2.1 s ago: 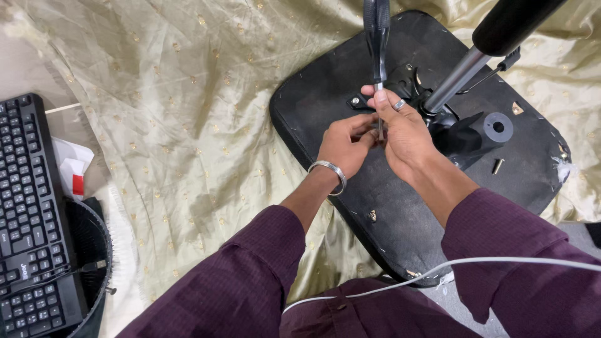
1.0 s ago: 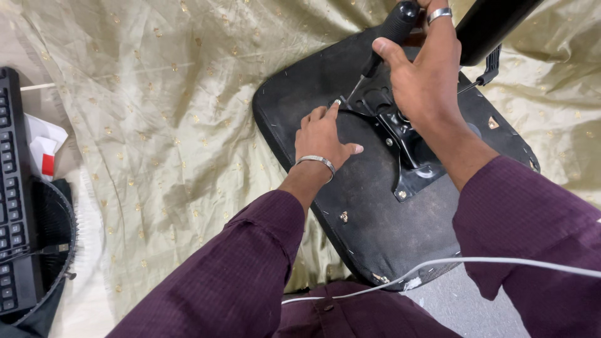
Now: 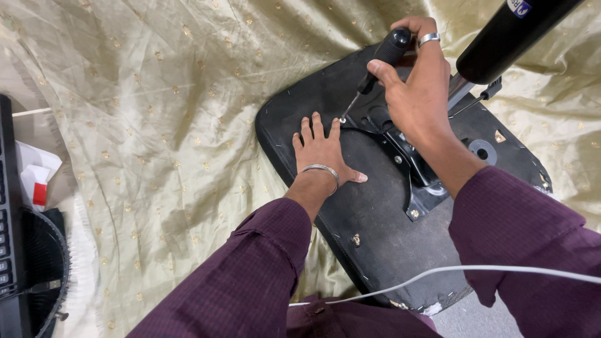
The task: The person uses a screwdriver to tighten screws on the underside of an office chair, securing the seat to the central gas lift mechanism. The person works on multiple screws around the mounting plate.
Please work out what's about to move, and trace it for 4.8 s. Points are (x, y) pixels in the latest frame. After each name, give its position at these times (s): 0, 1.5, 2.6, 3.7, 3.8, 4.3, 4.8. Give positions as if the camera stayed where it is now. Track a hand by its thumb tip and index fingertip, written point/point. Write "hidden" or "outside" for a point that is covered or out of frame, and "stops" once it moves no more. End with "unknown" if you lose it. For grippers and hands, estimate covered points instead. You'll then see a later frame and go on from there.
black-handled screwdriver: (375, 73) (362, 75) (362, 74) (370, 70) (371, 69) (376, 65) (372, 70)
left hand: (364, 182)/(333, 118) (363, 185)/(332, 119) (364, 185)/(334, 119) (348, 123)/(333, 120) (344, 121)/(333, 120) (344, 122)/(335, 117) (337, 124)/(336, 118)
right hand: (372, 65)/(394, 31) (371, 62)/(364, 16) (371, 57)/(361, 14) (379, 54)/(383, 13) (379, 55)/(384, 15) (381, 50)/(385, 12) (378, 52)/(379, 12)

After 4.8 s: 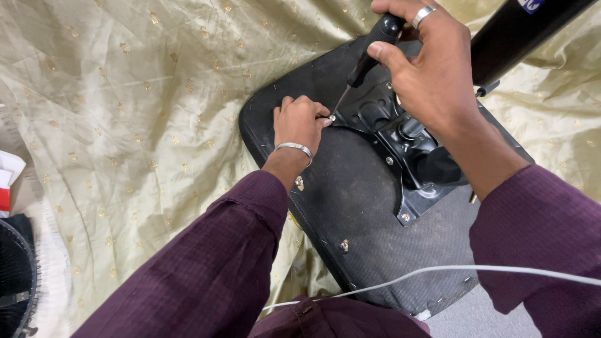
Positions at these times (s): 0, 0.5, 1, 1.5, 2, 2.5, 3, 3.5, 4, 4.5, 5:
black-handled screwdriver: (363, 65) (355, 63) (346, 68) (342, 61) (351, 59) (342, 58) (344, 59) (347, 60) (343, 60) (335, 62) (340, 61)
left hand: (328, 122)/(327, 116) (327, 119)/(326, 110) (324, 119)/(326, 108) (324, 119)/(326, 108) (324, 121)/(326, 109) (324, 121)/(326, 109) (324, 121)/(326, 109) (328, 122)/(325, 110) (332, 129)/(324, 109) (333, 130)/(324, 110) (338, 143)/(323, 109)
right hand: (369, 46)/(370, 4) (363, 43)/outside (339, 56)/(353, 20) (343, 47)/outside (345, 40)/(366, 4) (347, 34)/outside (343, 41)/(350, 2) (343, 37)/(363, 3) (339, 33)/(355, 13) (342, 30)/(333, 6) (340, 30)/(339, 7)

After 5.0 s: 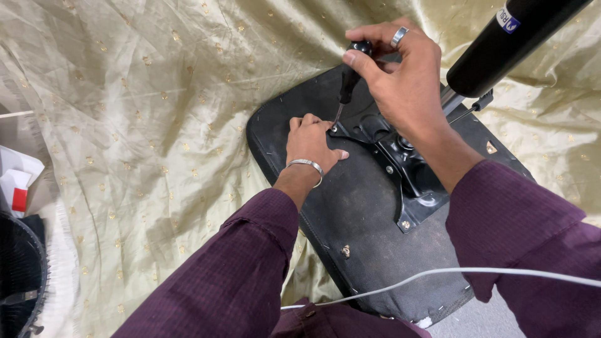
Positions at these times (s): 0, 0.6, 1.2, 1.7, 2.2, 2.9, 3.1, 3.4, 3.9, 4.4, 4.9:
right hand: (350, 54)/(349, 34) (351, 52)/(345, 28) (348, 53)/(348, 34) (355, 59)/(362, 40) (353, 54)/(347, 33) (342, 55)/(360, 40) (344, 59)/(355, 42) (343, 58)/(346, 33) (362, 53)/(360, 23) (349, 53)/(349, 42) (344, 59)/(360, 33)

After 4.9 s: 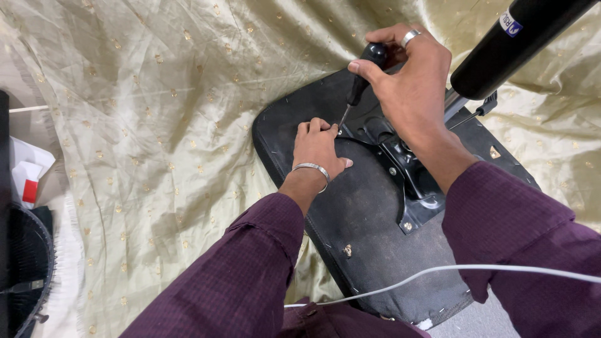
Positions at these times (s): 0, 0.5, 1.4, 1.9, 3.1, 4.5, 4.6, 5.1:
black-handled screwdriver: (359, 87) (351, 88) (356, 88) (362, 92) (427, 139) (490, 208) (488, 205) (486, 199)
black office chair: (402, 175) (402, 175) (402, 175) (402, 175) (402, 175) (385, 183) (384, 179) (391, 173)
silver screw: (339, 132) (339, 133) (339, 134) (339, 134) (372, 130) stops
left hand: (349, 164)/(333, 127) (349, 165)/(333, 128) (349, 165)/(332, 128) (349, 166)/(332, 129) (371, 202)/(340, 152) (427, 70)/(390, 86) (414, 73)/(392, 90) (412, 70)/(399, 88)
right hand: (352, 63)/(369, 37) (348, 69)/(360, 41) (362, 69)/(362, 31) (356, 72)/(381, 57) (443, 126)/(466, 108) (457, 189)/(452, 175) (455, 186)/(450, 174) (454, 181)/(450, 170)

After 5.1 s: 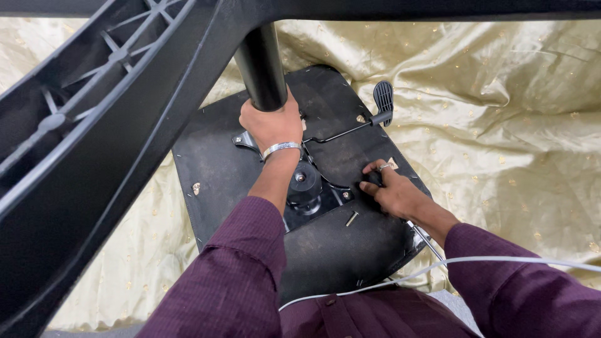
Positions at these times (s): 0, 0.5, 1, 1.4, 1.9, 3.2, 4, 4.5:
black-handled screwdriver: (394, 204) (394, 159) (356, 121) (337, 106) (347, 90) (371, 115) (376, 116) (397, 103)
left hand: (285, 83)/(279, 99) (292, 83)/(276, 94) (300, 83)/(292, 101) (302, 87)/(291, 100) (301, 90)/(292, 100) (339, 174)/(340, 169) (358, 234)/(350, 212) (368, 274)/(371, 252)
right hand: (361, 185)/(367, 174) (386, 143)/(387, 129) (357, 114)/(358, 121) (341, 102)/(340, 112) (330, 111)/(327, 104) (378, 108)/(369, 121) (383, 99)/(369, 124) (407, 68)/(375, 114)

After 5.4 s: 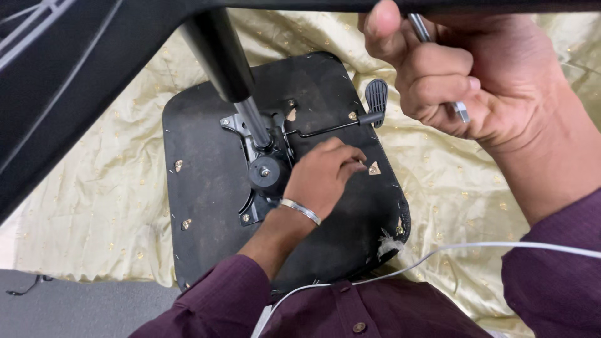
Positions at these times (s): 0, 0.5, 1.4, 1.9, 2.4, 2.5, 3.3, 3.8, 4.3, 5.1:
black-handled screwdriver: (420, 30) (432, 20) (368, 21) (353, 37) (337, 29) (335, 29) (337, 30) (333, 28) (330, 30) (308, 38)
black office chair: (280, 167) (288, 132) (275, 119) stops
silver screw: (361, 164) (309, 79) (277, 78) (279, 79) (279, 78) hidden hidden hidden hidden (283, 91)
left hand: (360, 167)/(361, 162) (312, 79)/(307, 79) (271, 85)/(271, 81) (277, 92)/(275, 86) (285, 84)/(277, 78) (284, 84)/(274, 83) (282, 85)/(274, 85) (281, 89)/(276, 91) (278, 91)/(274, 93) (292, 106)/(278, 95)
right hand: outside/(420, 22) outside (370, 7)/(352, 29) (356, 34)/(340, 39) (339, 20)/(336, 16) (339, 18)/(337, 18) (343, 12)/(336, 22) (340, 8)/(338, 24) (340, 14)/(340, 20) (314, 37)/(321, 7)

